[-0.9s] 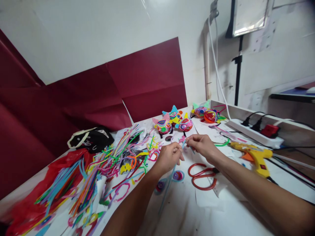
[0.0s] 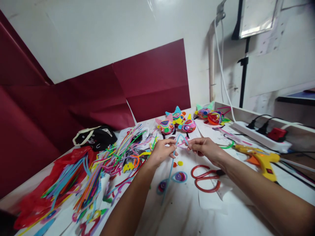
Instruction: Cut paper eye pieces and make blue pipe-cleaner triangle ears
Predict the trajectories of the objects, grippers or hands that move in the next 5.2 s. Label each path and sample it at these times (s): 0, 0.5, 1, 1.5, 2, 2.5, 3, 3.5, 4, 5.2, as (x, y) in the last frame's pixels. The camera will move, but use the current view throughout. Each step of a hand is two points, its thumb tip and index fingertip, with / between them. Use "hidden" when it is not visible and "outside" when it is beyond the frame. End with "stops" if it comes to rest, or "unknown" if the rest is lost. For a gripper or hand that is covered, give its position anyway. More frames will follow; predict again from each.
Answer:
light blue pipe cleaner: (173, 159) (172, 158) (172, 158) (173, 159) (174, 160) (178, 162) (184, 162) (183, 164) (192, 164) (194, 139)
right hand: (188, 147)/(188, 148) (189, 149)/(188, 148) (188, 148)/(188, 148) (188, 150)/(188, 149) (187, 150)/(187, 149) (186, 152)/(185, 149) (183, 151)/(180, 147) (184, 152)/(181, 149) (187, 150)/(184, 150) (186, 144)/(186, 146)

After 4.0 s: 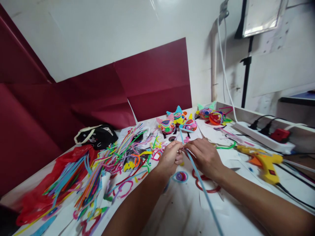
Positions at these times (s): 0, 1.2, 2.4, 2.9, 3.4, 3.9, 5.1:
light blue pipe cleaner: (193, 164) (195, 139) (188, 143) (186, 144) (185, 145) (185, 144) (187, 136)
left hand: (185, 145)/(180, 147) (184, 141)/(183, 145) (177, 136)/(179, 136) (175, 137)/(178, 136) (176, 138)/(179, 138) (176, 138)/(180, 138) (178, 139)/(178, 136)
right hand: (188, 150)/(185, 150) (188, 144)/(187, 146) (184, 148)/(185, 151) (187, 142)/(188, 148) (187, 144)/(191, 143) (188, 142)/(190, 147) (192, 135)/(194, 143)

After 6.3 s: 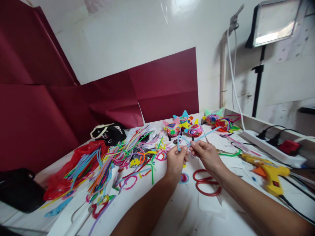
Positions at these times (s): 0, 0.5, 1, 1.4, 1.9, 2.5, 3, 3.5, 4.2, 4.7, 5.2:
light blue pipe cleaner: (188, 142) (186, 143) (186, 144) (187, 145) (189, 145) (190, 147) (191, 150) (187, 158) (180, 150) (181, 149) (185, 147)
left hand: (188, 146)/(188, 152) (187, 147)/(187, 153) (187, 148)/(185, 149) (188, 148)/(186, 144) (189, 148)/(188, 145) (190, 150)/(190, 149) (189, 156)/(193, 156) (189, 158)/(192, 159) (188, 152)/(183, 149) (188, 152)/(185, 148) (189, 155)/(186, 154)
right hand: (191, 142)/(192, 149) (190, 143)/(191, 150) (190, 144)/(191, 151) (190, 145)/(190, 151) (190, 144)/(192, 151) (190, 148)/(193, 152) (193, 155)/(196, 158) (191, 158)/(194, 161) (189, 153)/(189, 152) (191, 153)/(190, 153) (193, 148)/(193, 149)

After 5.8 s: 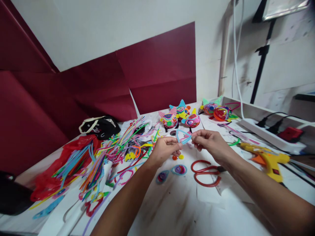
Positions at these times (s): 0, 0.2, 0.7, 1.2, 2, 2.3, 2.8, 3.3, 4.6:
light blue pipe cleaner: (183, 137) (183, 137) (184, 138) (186, 138) (187, 139) (185, 139) (183, 142) stops
left hand: (184, 145)/(182, 147) (184, 145)/(181, 147) (184, 145)/(181, 148) (182, 146)/(182, 147) (182, 149)/(183, 150) (181, 148)/(182, 151) (180, 149)/(182, 154) (180, 150)/(182, 155) (185, 154)/(181, 150)
right hand: (191, 138)/(192, 139) (191, 138)/(192, 140) (184, 144)/(186, 146) (183, 144)/(188, 148) (184, 145)/(189, 149) (182, 146)/(188, 150) (182, 148)/(188, 153) (183, 150)/(190, 156) (184, 153)/(187, 157)

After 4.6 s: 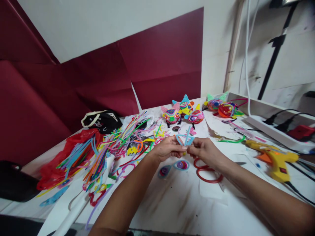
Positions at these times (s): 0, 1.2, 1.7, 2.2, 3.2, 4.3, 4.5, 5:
left hand: (188, 149)/(184, 146) (190, 151)/(184, 145) (191, 152)/(186, 145) (190, 150)/(186, 144) (189, 141)/(186, 145) stops
right hand: (188, 148)/(190, 153) (189, 138)/(191, 139) (188, 137)/(194, 142) (189, 137)/(193, 141) (191, 135)/(194, 141) (191, 136)/(191, 139) stops

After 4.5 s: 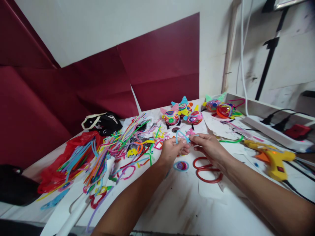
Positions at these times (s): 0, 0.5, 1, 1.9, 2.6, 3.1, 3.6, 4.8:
left hand: (188, 140)/(187, 144) (188, 141)/(188, 145) (188, 140)/(188, 142) (190, 142)/(188, 145) (187, 141)/(180, 134) (186, 141)/(180, 134) (188, 141)/(179, 135) (184, 138)/(181, 138)
right hand: (189, 137)/(190, 140) (190, 139)/(190, 140) (190, 140)/(190, 139) (190, 141)/(188, 137) (187, 140)/(185, 136) (186, 140)/(185, 138) (186, 141)/(185, 140) (189, 137)/(189, 137)

